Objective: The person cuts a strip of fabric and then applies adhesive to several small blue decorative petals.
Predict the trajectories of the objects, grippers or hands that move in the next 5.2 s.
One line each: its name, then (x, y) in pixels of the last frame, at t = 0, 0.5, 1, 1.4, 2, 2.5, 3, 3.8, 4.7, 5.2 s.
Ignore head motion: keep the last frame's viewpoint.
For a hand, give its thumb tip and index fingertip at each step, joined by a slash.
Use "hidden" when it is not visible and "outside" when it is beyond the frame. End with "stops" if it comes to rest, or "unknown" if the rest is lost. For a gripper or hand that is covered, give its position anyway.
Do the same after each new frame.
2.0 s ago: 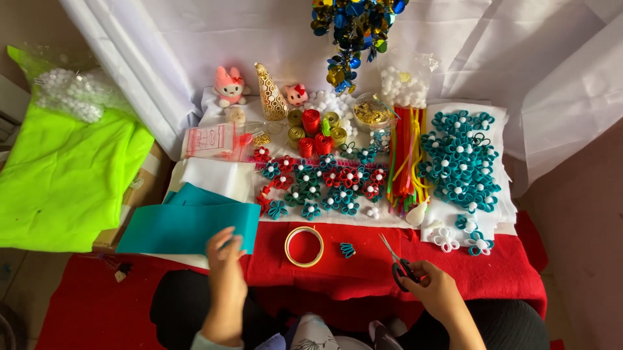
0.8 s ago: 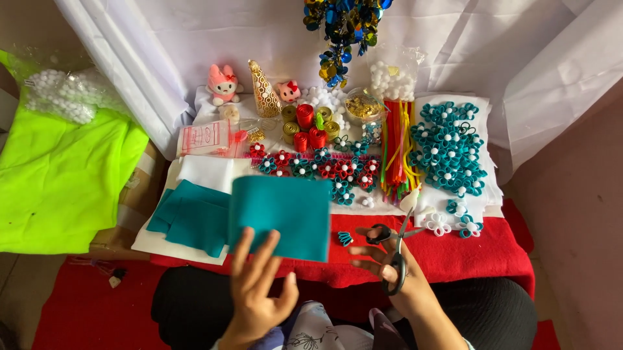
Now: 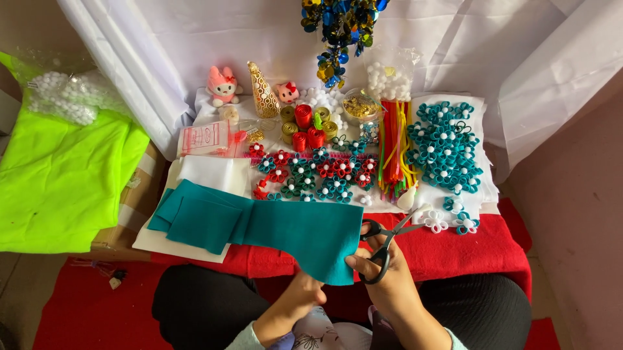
black-handled scissors: (386, 241) (395, 248) (346, 288) (344, 284) (343, 283) (344, 282) (343, 279) (342, 276) stops
long teal felt sheet: (300, 235) (297, 229) (292, 223) (294, 226) stops
left hand: (322, 299)/(341, 253) (340, 259)/(335, 244) (325, 251)/(318, 244) (328, 256)/(318, 243) (329, 256)/(319, 245) (328, 256)/(319, 245) (328, 254)/(318, 245) (328, 254)/(318, 241) (329, 254)/(319, 241) (331, 257)/(320, 249)
right hand: (349, 262)/(355, 235) (357, 259)/(366, 231) (325, 308)/(329, 285) (324, 302)/(329, 287) (326, 298)/(330, 288) (324, 298)/(328, 288) (324, 297)/(331, 289) (325, 294)/(334, 295) stops

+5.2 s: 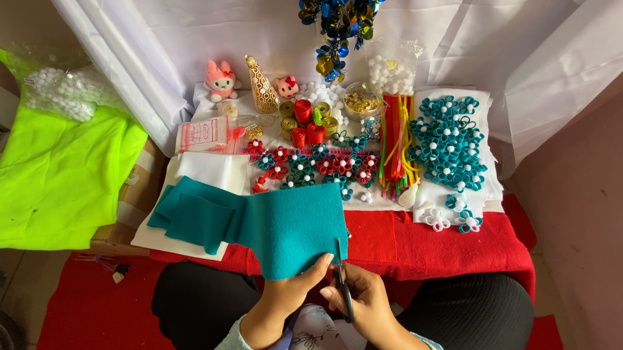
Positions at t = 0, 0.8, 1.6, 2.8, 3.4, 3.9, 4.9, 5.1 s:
black-handled scissors: (343, 274) (344, 272) (345, 269) (346, 264) (347, 260) (347, 261) (350, 255) (351, 254)
left hand: (328, 259)/(317, 250) (330, 263)/(322, 253) (330, 264)/(325, 256) (332, 268)/(327, 255) (333, 269)/(327, 256) (333, 269)/(327, 253) (335, 271)/(336, 266) (334, 271)/(337, 268)
right hand: (323, 292)/(334, 293) (325, 288)/(333, 290) (326, 286)/(332, 287) (329, 279)/(331, 280) (330, 275)/(331, 277) (329, 276)/(331, 279) (334, 269)/(334, 273) (334, 267)/(335, 272)

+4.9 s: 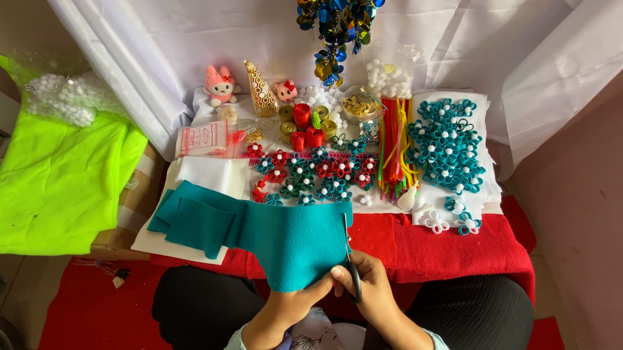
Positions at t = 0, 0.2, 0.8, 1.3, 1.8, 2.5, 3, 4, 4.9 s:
black-handled scissors: (349, 257) (350, 256) (351, 251) (350, 243) (349, 232) (375, 218) (369, 212) (363, 257) (356, 250)
long teal felt sheet: (296, 242) (296, 242) (297, 243) (297, 239) (302, 229) (219, 212) (211, 223) stops
narrow teal felt strip: hidden hidden hidden hidden (351, 203) (358, 214) (358, 221) (340, 246) (335, 244)
left hand: (334, 272)/(335, 268) (333, 273)/(336, 270) (336, 274)/(337, 264) (336, 268)/(334, 260) (334, 254)/(331, 241) (240, 230)/(225, 220) (239, 246)/(222, 235) (330, 251)/(335, 248) (329, 243)/(331, 240)
right hand: (333, 271)/(334, 275) (333, 269)/(335, 274) (335, 266)/(337, 271) (336, 255)/(338, 261) (337, 239)/(338, 249) (359, 225)/(376, 214) (361, 223)/(374, 208) (347, 271)/(349, 244) (343, 261)/(347, 237)

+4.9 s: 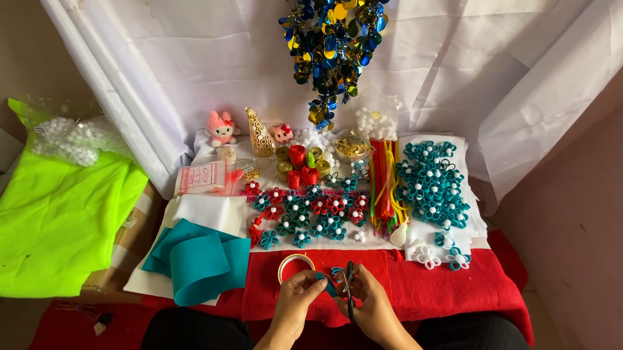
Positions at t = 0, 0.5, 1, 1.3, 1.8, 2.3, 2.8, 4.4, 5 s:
black-handled scissors: (349, 290) (352, 277) (370, 276) (372, 303) (357, 309) (358, 301) (356, 298) (379, 291) (373, 289)
narrow teal felt strip: (328, 284) (331, 276) (332, 266) (330, 268) (332, 266) (339, 274) (339, 268) (352, 258) (352, 258)
left hand: (323, 284)/(324, 280) (322, 278)/(325, 273) (321, 275)/(318, 268) (316, 277)/(311, 272) (318, 276)/(315, 267) (325, 281)/(322, 275) (322, 273)/(321, 265) unknown
right hand: (337, 301)/(340, 277) (343, 289)/(344, 262) (347, 287)/(360, 259) (355, 318)/(350, 282) (359, 337)/(334, 321) (367, 320)/(337, 326) (361, 314)/(349, 331) (371, 290)/(357, 288) (360, 304)/(357, 288)

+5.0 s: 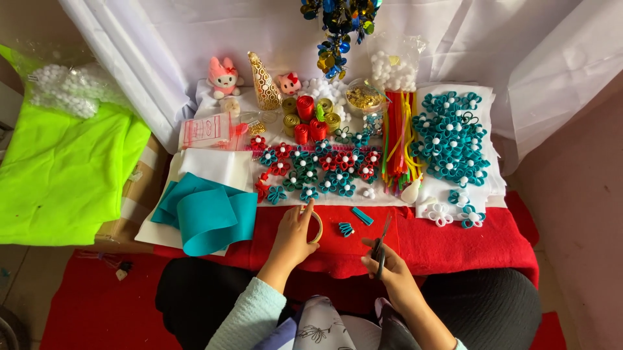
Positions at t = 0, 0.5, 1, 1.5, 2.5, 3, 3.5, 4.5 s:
black-handled scissors: (380, 247) (379, 234) (382, 232) (381, 237) (384, 300) stops
yellow tape roll: (308, 227) (334, 267) (335, 268) (337, 288) (314, 308) stops
left hand: (317, 246)/(313, 200) (337, 303)/(339, 226) (344, 300)/(333, 227) (348, 325)/(353, 250) outside/(340, 252) outside/(331, 233) stops
right hand: (365, 260)/(363, 245) (356, 248)/(358, 235) (361, 241)/(362, 230) (357, 248)/(359, 236) (378, 342)/(388, 319) (375, 336)/(388, 320) stops

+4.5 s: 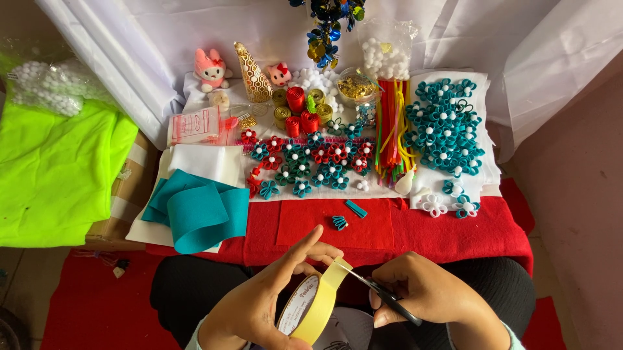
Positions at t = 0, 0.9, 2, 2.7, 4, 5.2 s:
black-handled scissors: (378, 289) (377, 286) (377, 241) (355, 260) stops
yellow tape roll: (306, 309) (305, 307) (305, 227) (300, 226) stops
small piece of yellow tape: hidden (343, 260) hidden (343, 216) (349, 225) (351, 222)
left hand: outside/(323, 230) (307, 349)/(323, 228) (311, 247)/(316, 190) (316, 266)/(314, 202) (315, 274)/(314, 207) (320, 275)/(316, 207)
right hand: (374, 329)/(384, 313) (372, 320)/(385, 310) (374, 268)/(381, 253) (348, 280)/(338, 271) (346, 280)/(339, 282) (343, 274)/(342, 276)

